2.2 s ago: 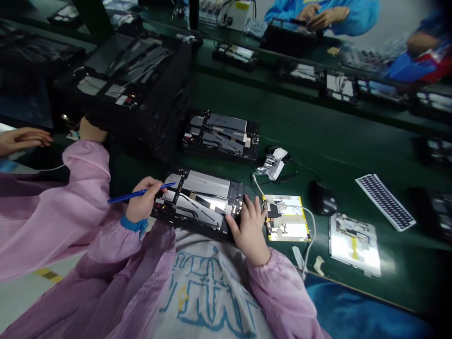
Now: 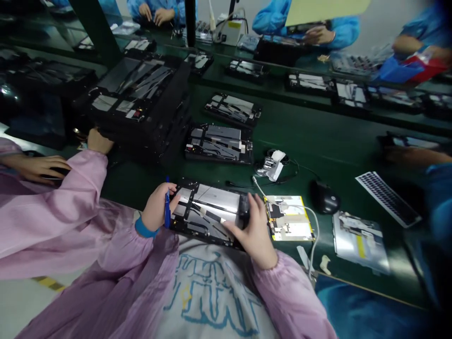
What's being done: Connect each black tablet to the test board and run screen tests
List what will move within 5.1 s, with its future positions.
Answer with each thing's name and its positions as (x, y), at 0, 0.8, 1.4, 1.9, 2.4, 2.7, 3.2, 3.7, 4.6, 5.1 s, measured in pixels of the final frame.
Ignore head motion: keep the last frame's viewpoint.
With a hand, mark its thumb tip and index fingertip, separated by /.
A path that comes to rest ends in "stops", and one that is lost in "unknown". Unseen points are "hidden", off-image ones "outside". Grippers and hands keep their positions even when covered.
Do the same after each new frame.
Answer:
blue pen: (167, 203) (144, 198) (167, 200) (188, 201) (271, 210) (270, 214) (269, 217) (269, 218) (273, 214) (273, 214)
black tablet: (208, 212) (212, 208) (218, 227) (223, 215) (236, 214) stops
test board with yellow-edged battery: (289, 218) (289, 218) (289, 218) (289, 218) (297, 212) stops
left hand: (180, 196)/(176, 192) (167, 183)/(155, 189) unknown
right hand: (228, 217)/(246, 194) (250, 242)/(230, 243) (270, 210)/(260, 211) (252, 217)/(252, 201) (287, 216)/(284, 216) (277, 221)/(279, 215) (279, 222)/(276, 210) (279, 222)/(277, 212) (279, 222)/(274, 210) (278, 223)/(272, 210)

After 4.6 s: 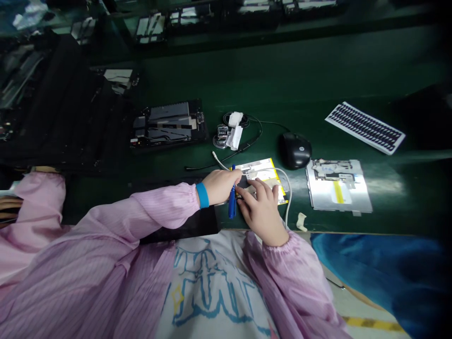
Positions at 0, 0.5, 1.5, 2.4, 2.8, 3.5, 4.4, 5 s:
blue pen: (232, 194) (233, 194) (230, 213) (232, 206) (232, 205) (227, 205) (231, 206) (117, 208)
test board with yellow-edged battery: (261, 183) (260, 184) (259, 184) (258, 184) (258, 183) (258, 182) (258, 184) (250, 188)
left hand: (233, 185)/(236, 188) (234, 187)/(235, 188) (230, 201)/(233, 201) (234, 199)/(234, 197) (233, 198)/(234, 196) (229, 195)/(232, 195) (235, 199)/(235, 198) (126, 194)/(116, 195)
right hand: (242, 200)/(235, 189) (241, 201)/(234, 188) (250, 204)/(245, 200) (243, 204)/(240, 192) (243, 202)/(240, 190) (245, 203)/(241, 191) (244, 203)/(241, 191) (240, 186)/(246, 175)

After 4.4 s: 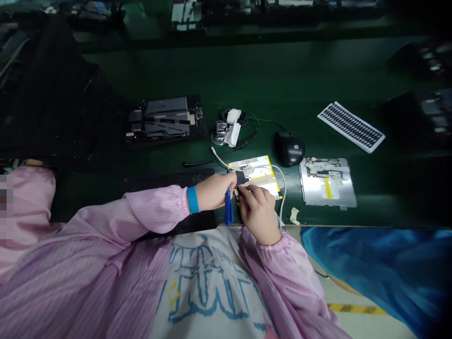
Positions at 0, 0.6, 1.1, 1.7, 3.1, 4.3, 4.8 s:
blue pen: (229, 202) (112, 204) (98, 195) (109, 192) (106, 195) (101, 196) (98, 195)
black tablet: (171, 202) (171, 202) (172, 204) (180, 205) (178, 208) (180, 205) (178, 202)
test board with yellow-edged battery: (255, 180) (248, 183) (248, 184) (240, 193) stops
left hand: (232, 194)/(233, 193) (122, 190)/(110, 191) (116, 181)/(113, 185) (123, 175)/(121, 182) (112, 176)/(121, 184) (105, 177)/(120, 182) (105, 179)/(116, 180)
right hand: (241, 198)/(238, 187) (237, 182)/(243, 171) (236, 182)/(240, 170) (179, 223)/(184, 195) (149, 220)/(141, 198) (210, 185)/(214, 185) (280, 172)/(287, 167)

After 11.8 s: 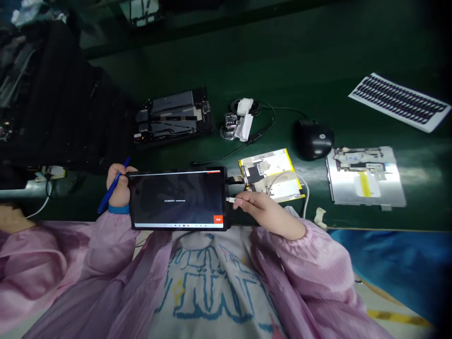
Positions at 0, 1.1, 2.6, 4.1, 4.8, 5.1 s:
black audio cable: (213, 161) (213, 161) (232, 192) (233, 185) (232, 186) (233, 196)
right hand: (234, 198)/(234, 210) (230, 200)/(235, 210) (235, 199)/(228, 191) (228, 200)/(232, 192) (223, 200)/(226, 198) (226, 207)/(225, 203)

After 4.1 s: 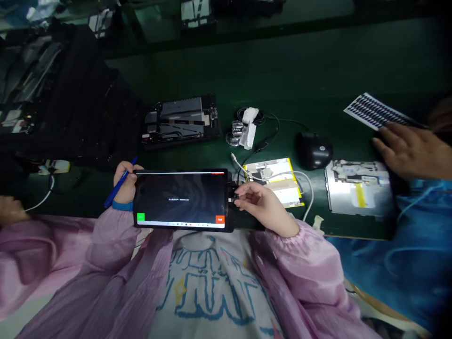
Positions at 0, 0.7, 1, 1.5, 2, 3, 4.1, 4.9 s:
blue pen: (121, 182) (123, 183) (124, 187) (123, 191) (124, 190) (125, 189) (124, 195) (124, 189)
black tablet: (182, 199) (182, 201) (185, 206) (181, 207) (179, 209) (179, 209) (174, 215) (177, 209)
black audio cable: (238, 188) (236, 190) (235, 200) (235, 204) (237, 204) (236, 200) (208, 225) hidden
left hand: (134, 174)/(131, 172) (138, 175)/(133, 173) (135, 179)/(134, 177) (136, 181)/(135, 179) (138, 180)/(135, 180) (135, 180)/(135, 179) (132, 183)/(137, 182) (132, 180)/(138, 179)
right hand: (234, 202)/(237, 195) (228, 202)/(231, 200) (230, 209)/(229, 205) (230, 209)/(229, 207) (230, 208)/(231, 205) (230, 209)/(229, 206) (155, 258)/(146, 235) (200, 237)/(210, 216)

